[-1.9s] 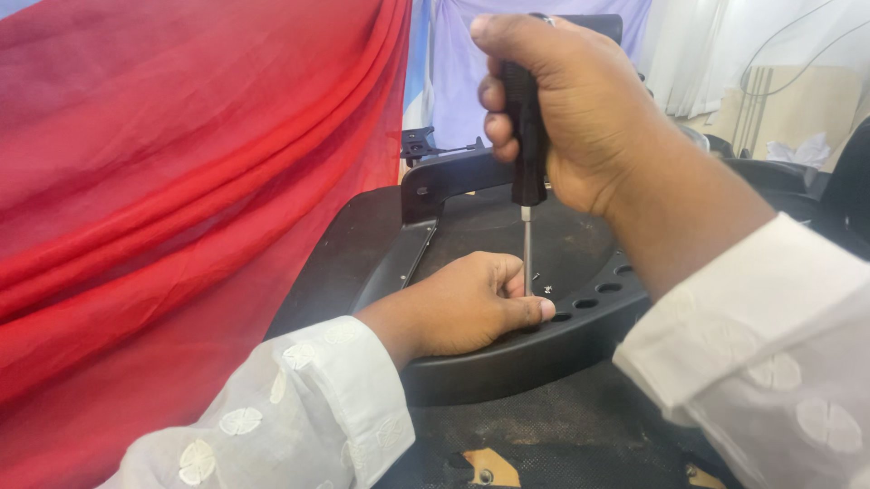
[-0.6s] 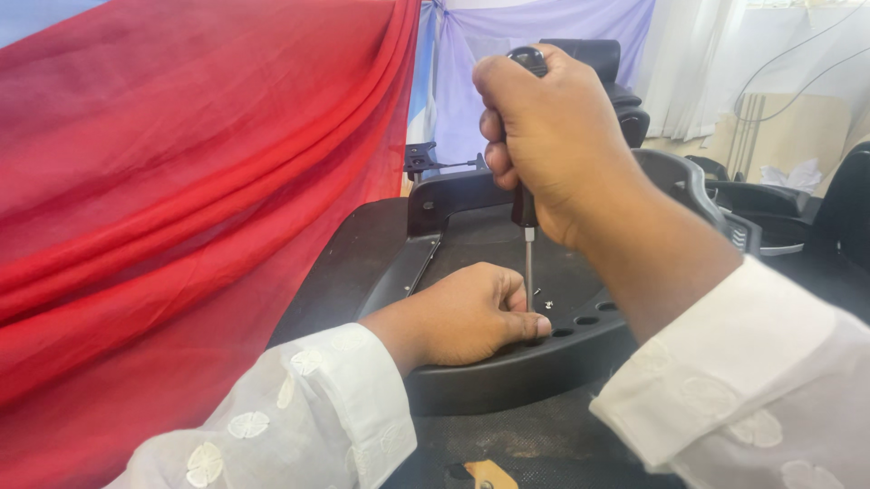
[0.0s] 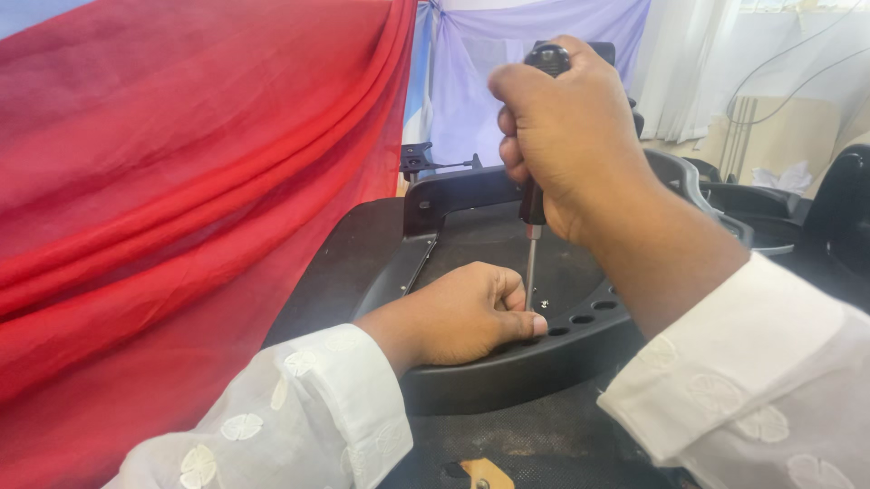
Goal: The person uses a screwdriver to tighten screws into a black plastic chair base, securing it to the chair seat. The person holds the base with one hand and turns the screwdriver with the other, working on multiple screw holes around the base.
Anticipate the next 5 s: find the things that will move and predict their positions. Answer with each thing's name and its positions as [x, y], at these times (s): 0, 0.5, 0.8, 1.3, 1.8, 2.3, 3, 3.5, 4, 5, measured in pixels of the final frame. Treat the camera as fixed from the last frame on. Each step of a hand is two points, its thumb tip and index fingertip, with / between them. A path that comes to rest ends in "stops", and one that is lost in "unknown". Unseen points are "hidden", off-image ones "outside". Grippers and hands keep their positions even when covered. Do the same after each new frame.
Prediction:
black-handled screwdriver: [536, 187] [535, 192] [532, 182] [535, 186] [517, 188] [520, 184] [545, 181] [536, 177] stops
right hand: [495, 79]/[509, 79] [508, 78]/[515, 90] [493, 73]/[499, 84] [489, 81]/[505, 86] [481, 76]/[490, 88] [486, 78]/[489, 83] [537, 48]/[522, 90] [528, 67]/[506, 81] [524, 132]/[520, 109] [520, 119]/[523, 89]

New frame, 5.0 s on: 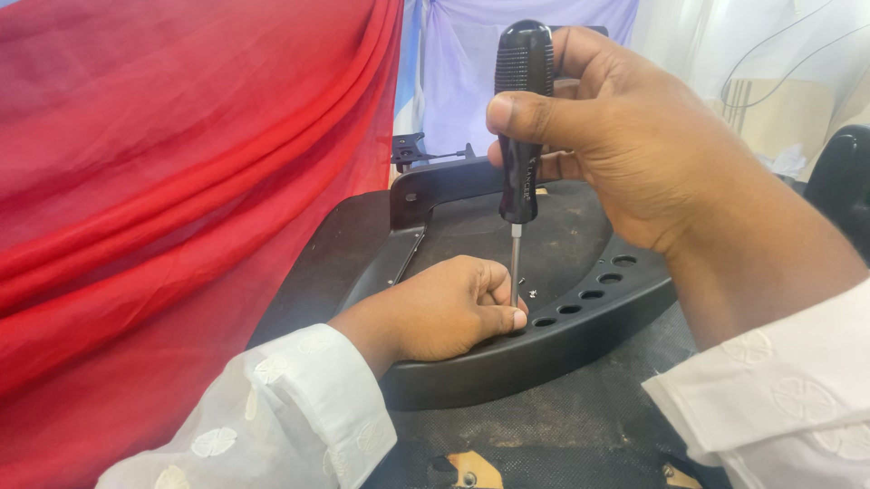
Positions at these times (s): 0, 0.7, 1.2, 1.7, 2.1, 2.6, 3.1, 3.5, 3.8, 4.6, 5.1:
black-handled screwdriver: [519, 166] [526, 166] [520, 173] [514, 164] [535, 167] [539, 173] [534, 218] [532, 239] [526, 262] [526, 254] [540, 255]
left hand: [529, 322]/[509, 327] [529, 321]/[498, 324] [528, 322]/[503, 322] [526, 322]/[503, 322] [524, 323]/[508, 324] [497, 326]/[508, 331] [500, 315]/[495, 324] [490, 316]/[466, 318] [485, 315]/[463, 316] [484, 314]/[466, 312] [496, 301]/[477, 307]
right hand: [499, 107]/[503, 76] [529, 77]/[505, 15] [487, 99]/[511, 47] [524, 115]/[495, 78] [524, 121]/[521, 102] [515, 145]/[533, 117] unknown

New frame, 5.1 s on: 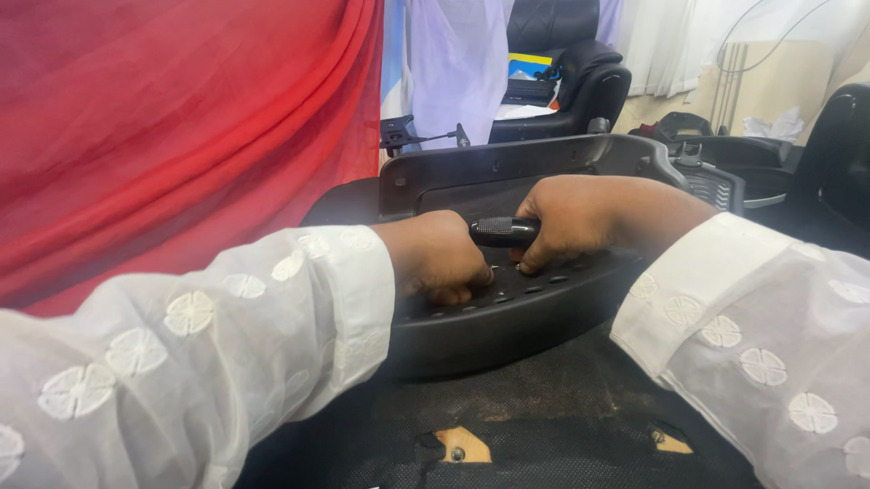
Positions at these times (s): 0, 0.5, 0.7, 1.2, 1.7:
black-handled screwdriver: [527, 231] [518, 232] [521, 230] [519, 232] [502, 183]
left hand: [485, 279]/[467, 287] [495, 269]/[473, 269] [499, 266]/[483, 263] [480, 248]/[474, 263] [448, 225]/[460, 232]
right hand: [525, 273]/[530, 264] [533, 260]/[533, 248] [534, 259]/[536, 246] [537, 261]/[533, 242] [500, 224]/[501, 204]

